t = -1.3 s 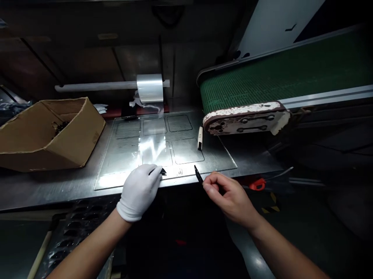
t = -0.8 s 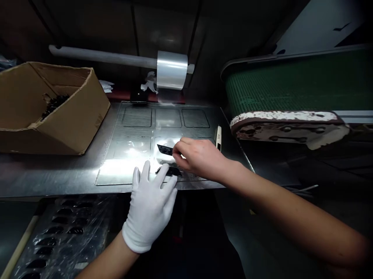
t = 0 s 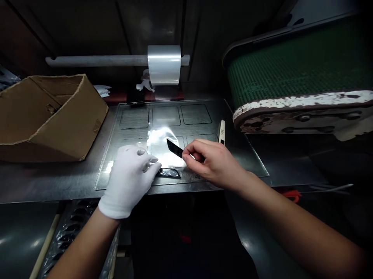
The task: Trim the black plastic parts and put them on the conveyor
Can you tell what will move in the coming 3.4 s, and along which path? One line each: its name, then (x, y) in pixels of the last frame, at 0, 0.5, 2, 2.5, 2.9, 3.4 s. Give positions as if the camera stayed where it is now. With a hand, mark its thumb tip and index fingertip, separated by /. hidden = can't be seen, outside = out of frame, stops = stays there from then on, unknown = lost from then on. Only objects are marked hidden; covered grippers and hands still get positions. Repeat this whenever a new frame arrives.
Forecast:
black plastic part: (175, 149) (202, 156) (164, 154) stops
white utility knife: (222, 132) (222, 132) (222, 132) (222, 132) (217, 130) (170, 155)
left hand: (159, 161)/(156, 166) (155, 159)/(149, 171) (155, 167)/(153, 152) (145, 159)/(145, 144) (146, 157)/(146, 146) (150, 168)/(154, 155)
right hand: (187, 156)/(187, 160) (215, 166)/(216, 172) (174, 156)/(178, 157) (184, 150)/(188, 154) (221, 140)/(223, 134) (179, 156)/(176, 154)

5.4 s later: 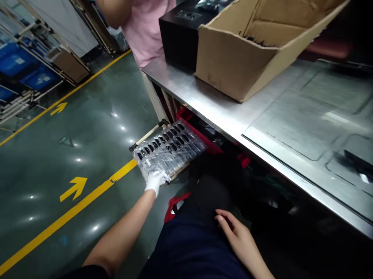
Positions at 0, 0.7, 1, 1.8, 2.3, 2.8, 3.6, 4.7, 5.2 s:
black plastic part: (359, 164) (359, 164) (359, 164) (368, 173) outside (369, 173) outside hidden hidden
right hand: (219, 217)/(216, 212) (229, 223)/(226, 218) (238, 225)/(232, 221) (251, 232)/(242, 225) stops

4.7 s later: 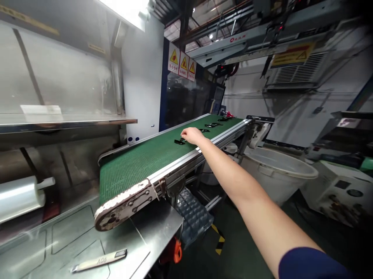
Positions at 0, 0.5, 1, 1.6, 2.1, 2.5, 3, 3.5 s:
black plastic part: (180, 142) (179, 141) outside hidden hidden hidden hidden outside
right hand: (179, 137)/(180, 135) (176, 137)/(177, 135) outside outside outside outside outside outside

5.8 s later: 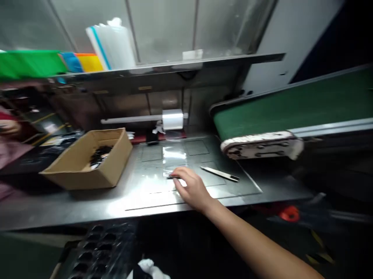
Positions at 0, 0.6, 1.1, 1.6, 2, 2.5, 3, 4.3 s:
black plastic part: hidden (191, 257) (213, 268) (230, 274) (228, 270) (232, 275) (235, 278) (219, 255)
white utility knife: (221, 174) (204, 245) (213, 263) (230, 278) outside (234, 254) (243, 250) (239, 270)
right hand: (178, 178)/(173, 174) (220, 249)/(204, 241) (227, 267)/(210, 260) (246, 278)/(226, 266) outside/(229, 276) (253, 258)/(234, 245) (244, 253)/(231, 250) (252, 270)/(242, 269)

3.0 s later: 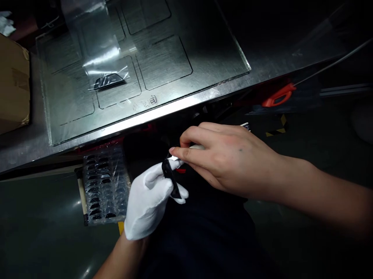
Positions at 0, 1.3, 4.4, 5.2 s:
black plastic part: (171, 179) (150, 166) (175, 147) (173, 141)
white utility knife: (195, 149) (182, 169) (212, 34) (212, 34)
orange air blow gun: (279, 96) (279, 96) (233, 167) (260, 157)
left hand: (174, 178)/(179, 162) (148, 167)/(152, 155) (178, 145)/(182, 144) (171, 138)/(172, 136)
right hand: (186, 155)/(176, 154) (189, 170)/(182, 169) (235, 170)/(238, 169) (256, 167)/(255, 166)

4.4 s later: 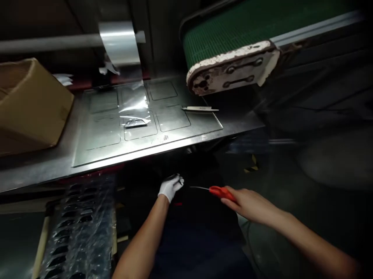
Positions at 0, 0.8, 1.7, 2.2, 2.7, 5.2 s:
black plastic part: (171, 177) (171, 171) (157, 172) (151, 165) (140, 160) hidden
orange air blow gun: (222, 193) (237, 184) (260, 146) (241, 142) stops
left hand: (174, 175)/(177, 175) (170, 168)/(170, 167) (154, 172)/(150, 163) (151, 170)/(147, 159) (141, 167)/(139, 152) unknown
right hand: (224, 197)/(226, 196) (238, 192)/(237, 192) (246, 147)/(255, 139) (201, 161)/(197, 157) (150, 162)/(152, 165) (202, 143)/(195, 142)

